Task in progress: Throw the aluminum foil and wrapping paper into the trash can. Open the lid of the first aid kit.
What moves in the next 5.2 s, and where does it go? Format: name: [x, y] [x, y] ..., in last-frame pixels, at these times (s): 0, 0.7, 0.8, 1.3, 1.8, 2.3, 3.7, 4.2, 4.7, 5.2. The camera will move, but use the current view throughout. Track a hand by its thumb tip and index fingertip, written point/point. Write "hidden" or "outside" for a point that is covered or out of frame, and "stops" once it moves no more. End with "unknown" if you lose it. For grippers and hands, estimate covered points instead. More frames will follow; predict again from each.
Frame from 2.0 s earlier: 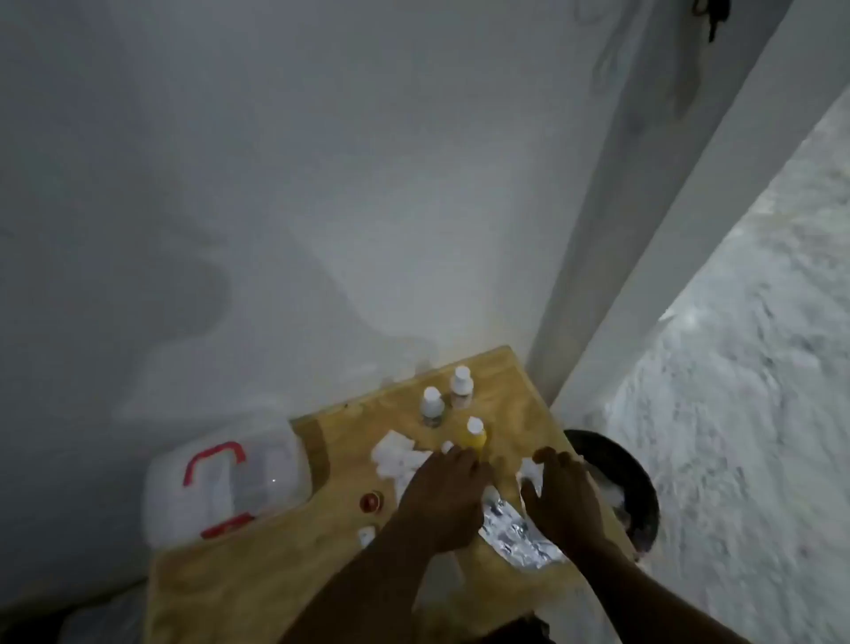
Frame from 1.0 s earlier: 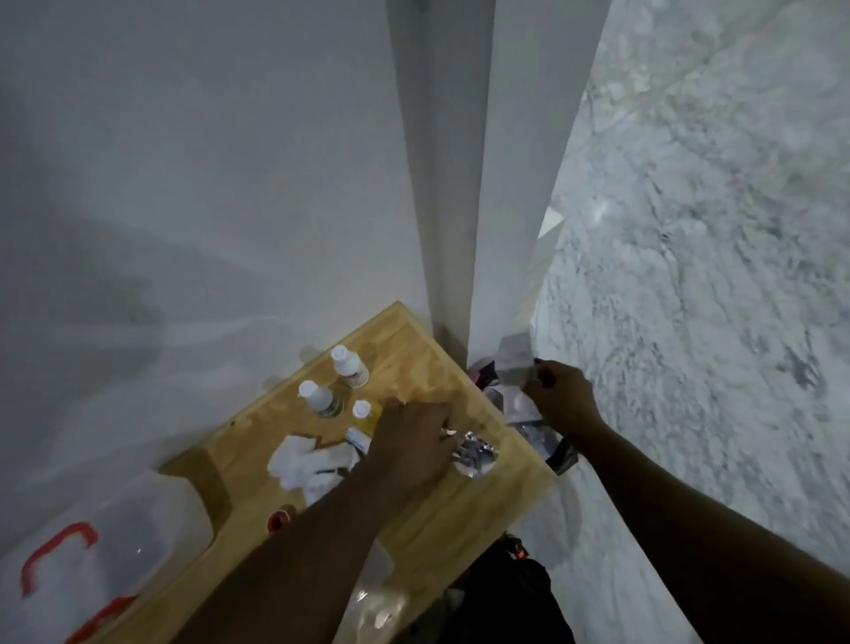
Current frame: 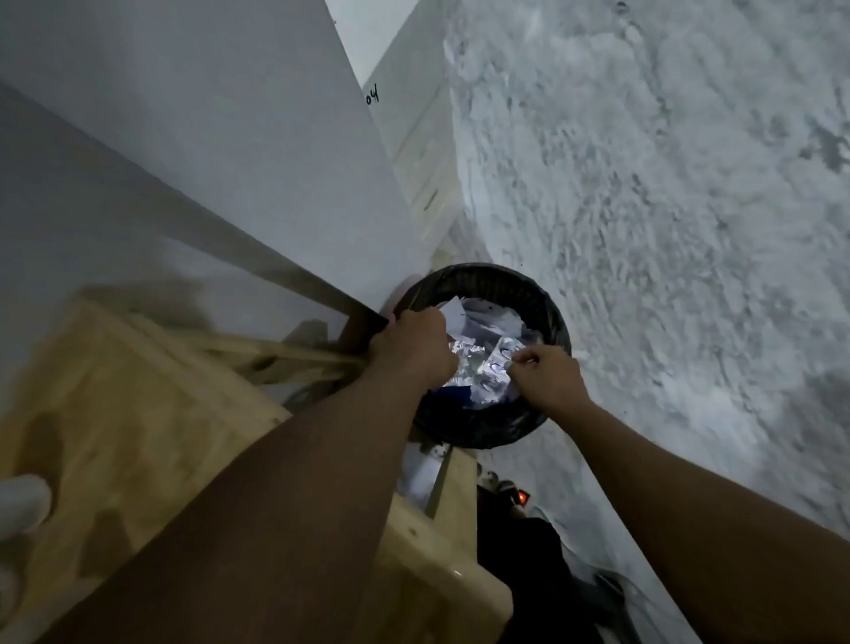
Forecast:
left hand: [451, 355]/[438, 345] [183, 244]/[161, 176] outside unknown
right hand: [515, 368]/[511, 375] [234, 214]/[237, 205] outside unknown

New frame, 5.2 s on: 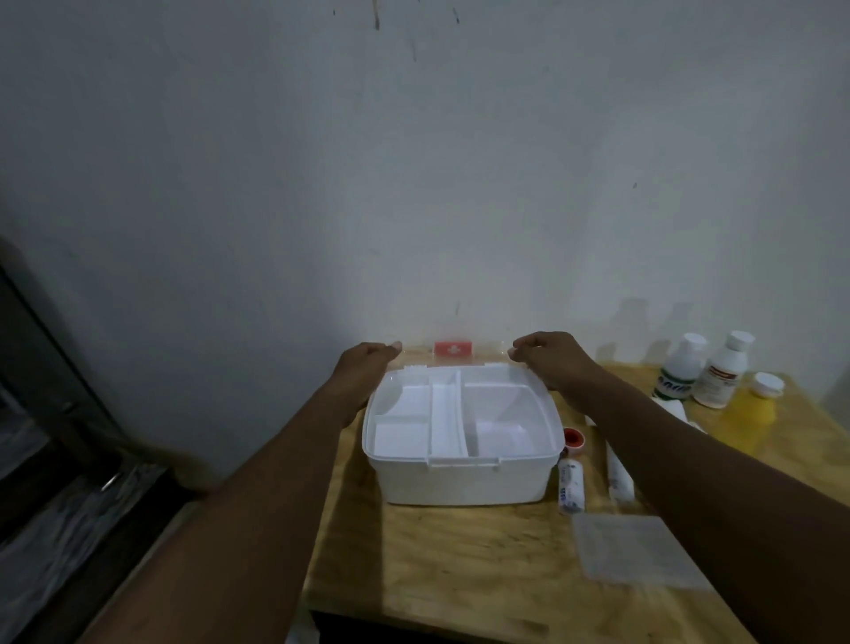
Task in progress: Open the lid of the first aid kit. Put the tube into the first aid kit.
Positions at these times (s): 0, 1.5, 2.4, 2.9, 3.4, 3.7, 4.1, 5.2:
white first aid box with clear hinged lid: [462, 436] [475, 448] stops
short white printed tube: [571, 485] [575, 445] [445, 428] [456, 437] stops
flat translucent plastic case: [637, 550] [637, 550] [637, 550] [637, 550] [643, 544] [618, 466] [500, 415] hidden
left hand: [401, 341]/[396, 352] [376, 381]/[377, 377] [379, 380]/[380, 379] [379, 401]/[380, 388] [371, 400]/[383, 393] [372, 394]/[384, 396] [372, 394]/[386, 398] [368, 389]/[381, 403]
right hand: [512, 349]/[511, 347] [571, 415]/[584, 417] [443, 391]/[446, 395] [594, 490]/[592, 479] [605, 571]/[586, 487] [559, 441]/[576, 400] [471, 397]/[503, 371] [467, 375]/[474, 411]

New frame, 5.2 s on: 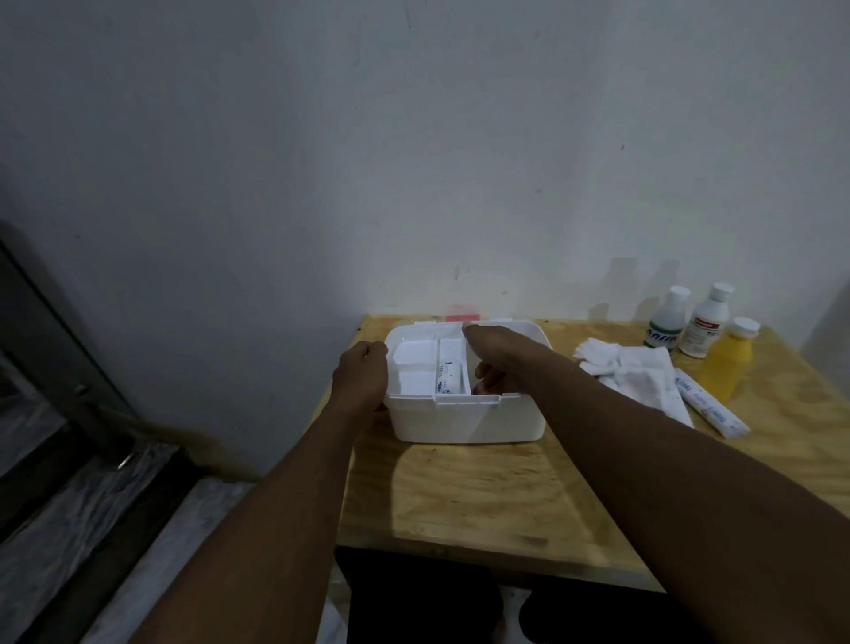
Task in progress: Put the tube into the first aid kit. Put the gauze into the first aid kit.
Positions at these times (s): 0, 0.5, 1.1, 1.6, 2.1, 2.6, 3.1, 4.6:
white gauze pad: [643, 374] [643, 374] [643, 374] [643, 374] [643, 374] [643, 374] hidden [666, 380]
left hand: [376, 346]/[388, 358] [376, 346]/[389, 361] [383, 344]/[396, 354] [394, 344]/[405, 352] [395, 344]/[404, 350] [402, 343]/[412, 355] [401, 343]/[414, 355] [590, 355]/[608, 330]
right hand: [469, 331]/[475, 365] [466, 315]/[450, 364] [571, 338]/[567, 349] [575, 389]/[560, 375] [579, 400]/[568, 395] [592, 397]/[585, 386] [602, 375]/[605, 365] [658, 369]/[651, 358]

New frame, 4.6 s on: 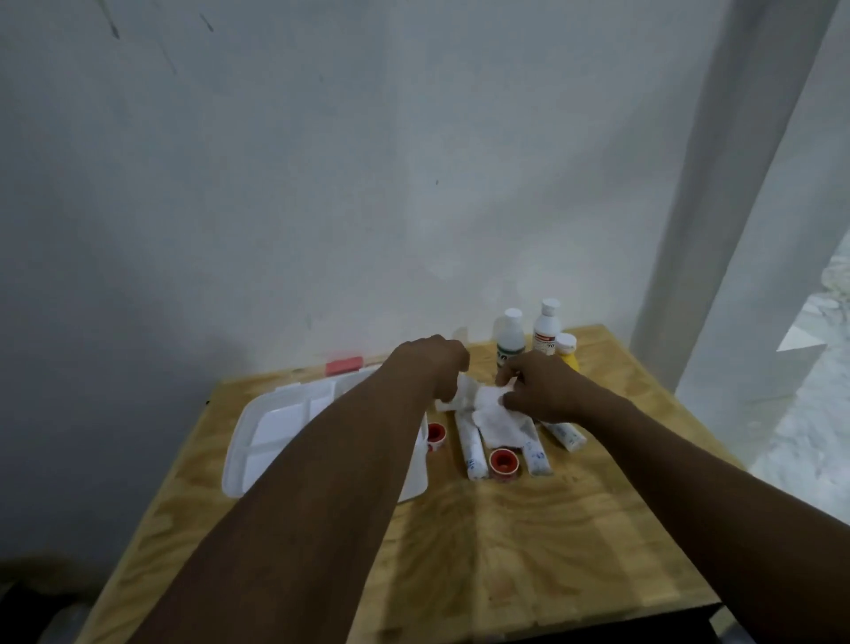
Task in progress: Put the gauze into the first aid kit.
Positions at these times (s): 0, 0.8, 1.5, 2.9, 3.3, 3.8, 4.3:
white gauze pad: [458, 392] [447, 322] [245, 381] hidden hidden hidden hidden
white gauze pad: [499, 416] [489, 336] [237, 467] hidden hidden hidden [262, 464]
white gauze pad: hidden [457, 404] [457, 404] [457, 404] [463, 405] [472, 371] [271, 358]
white gauze pad: hidden [494, 428] [494, 428] [494, 428] [500, 428] [508, 377] [321, 394]
left hand: [445, 390]/[462, 359] [434, 320]/[416, 328] [233, 379]/[233, 385] [353, 362]/[354, 351] [466, 405]/[460, 376] [464, 365]/[460, 359] [254, 349]/[258, 347]
right hand: [503, 396]/[498, 384] [510, 328]/[506, 317] [273, 434]/[269, 438] [433, 369]/[430, 365] [507, 437]/[521, 425] [520, 381]/[522, 376] [344, 378]/[343, 385]

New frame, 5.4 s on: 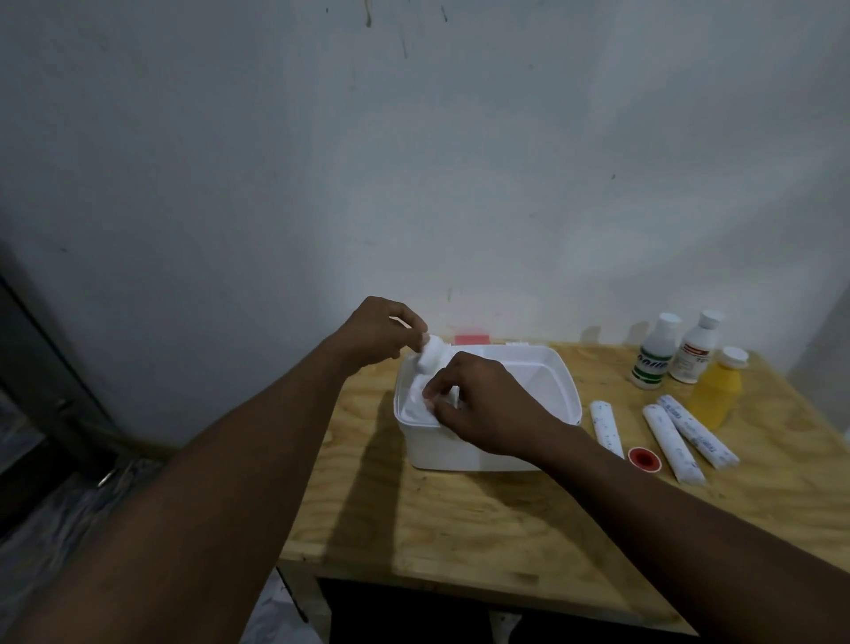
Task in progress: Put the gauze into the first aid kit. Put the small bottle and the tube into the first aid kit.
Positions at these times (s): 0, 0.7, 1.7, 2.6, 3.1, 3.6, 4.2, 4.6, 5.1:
small red and white tape roll: [576, 422] [576, 422] [576, 422] [576, 422] hidden hidden [445, 329] [465, 338] [468, 361]
small red and white tape roll: [644, 461] [644, 461] [644, 461] [644, 461] [643, 465] [651, 399] [467, 370] [464, 376] [466, 377]
left hand: [421, 344]/[422, 339] [402, 344]/[415, 344] [436, 351]/[438, 345] [593, 410]/[585, 402] [580, 409]/[583, 392] [616, 359]/[598, 343] [449, 329]/[432, 332] [463, 336]/[455, 336] [470, 359]/[464, 357]
right hand: [433, 399]/[424, 393] [434, 400]/[425, 395] [443, 382]/[431, 383] [657, 455]/[654, 452] [636, 457]/[639, 452] [646, 401]/[650, 402] [463, 369]/[462, 369] [482, 370]/[467, 379] [513, 373]/[492, 370]

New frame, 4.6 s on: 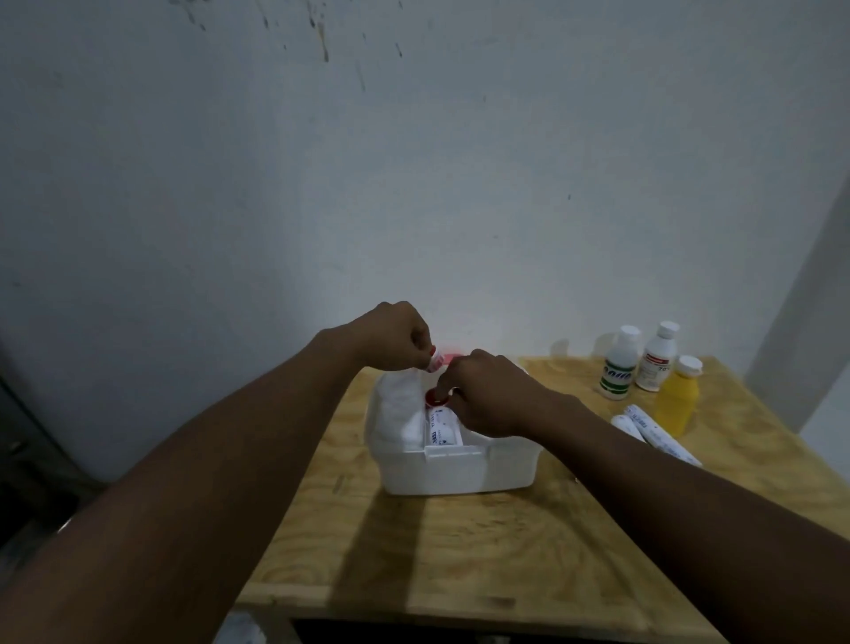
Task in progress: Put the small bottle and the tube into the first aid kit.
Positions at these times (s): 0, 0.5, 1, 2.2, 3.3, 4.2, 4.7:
small red and white tape roll: [434, 360] [440, 382] hidden [436, 383] stops
long white wrapped tube: [582, 449] [582, 449] [582, 449] [491, 383] [461, 429] [469, 433] hidden
long white wrapped tube: [627, 428] [627, 428] [627, 428] [545, 360] [492, 429] [496, 433] hidden
left hand: [432, 358]/[424, 358] [440, 380]/[435, 378] [565, 402]/[568, 395] [485, 360]/[485, 351] [472, 432]/[474, 421] [489, 393]/[484, 391] [637, 424]/[640, 404]
right hand: [451, 392]/[438, 401] [481, 393]/[461, 391] [618, 393]/[617, 403] [543, 361]/[536, 339] [504, 428]/[489, 416] [545, 365]/[539, 370] [680, 368]/[687, 340]

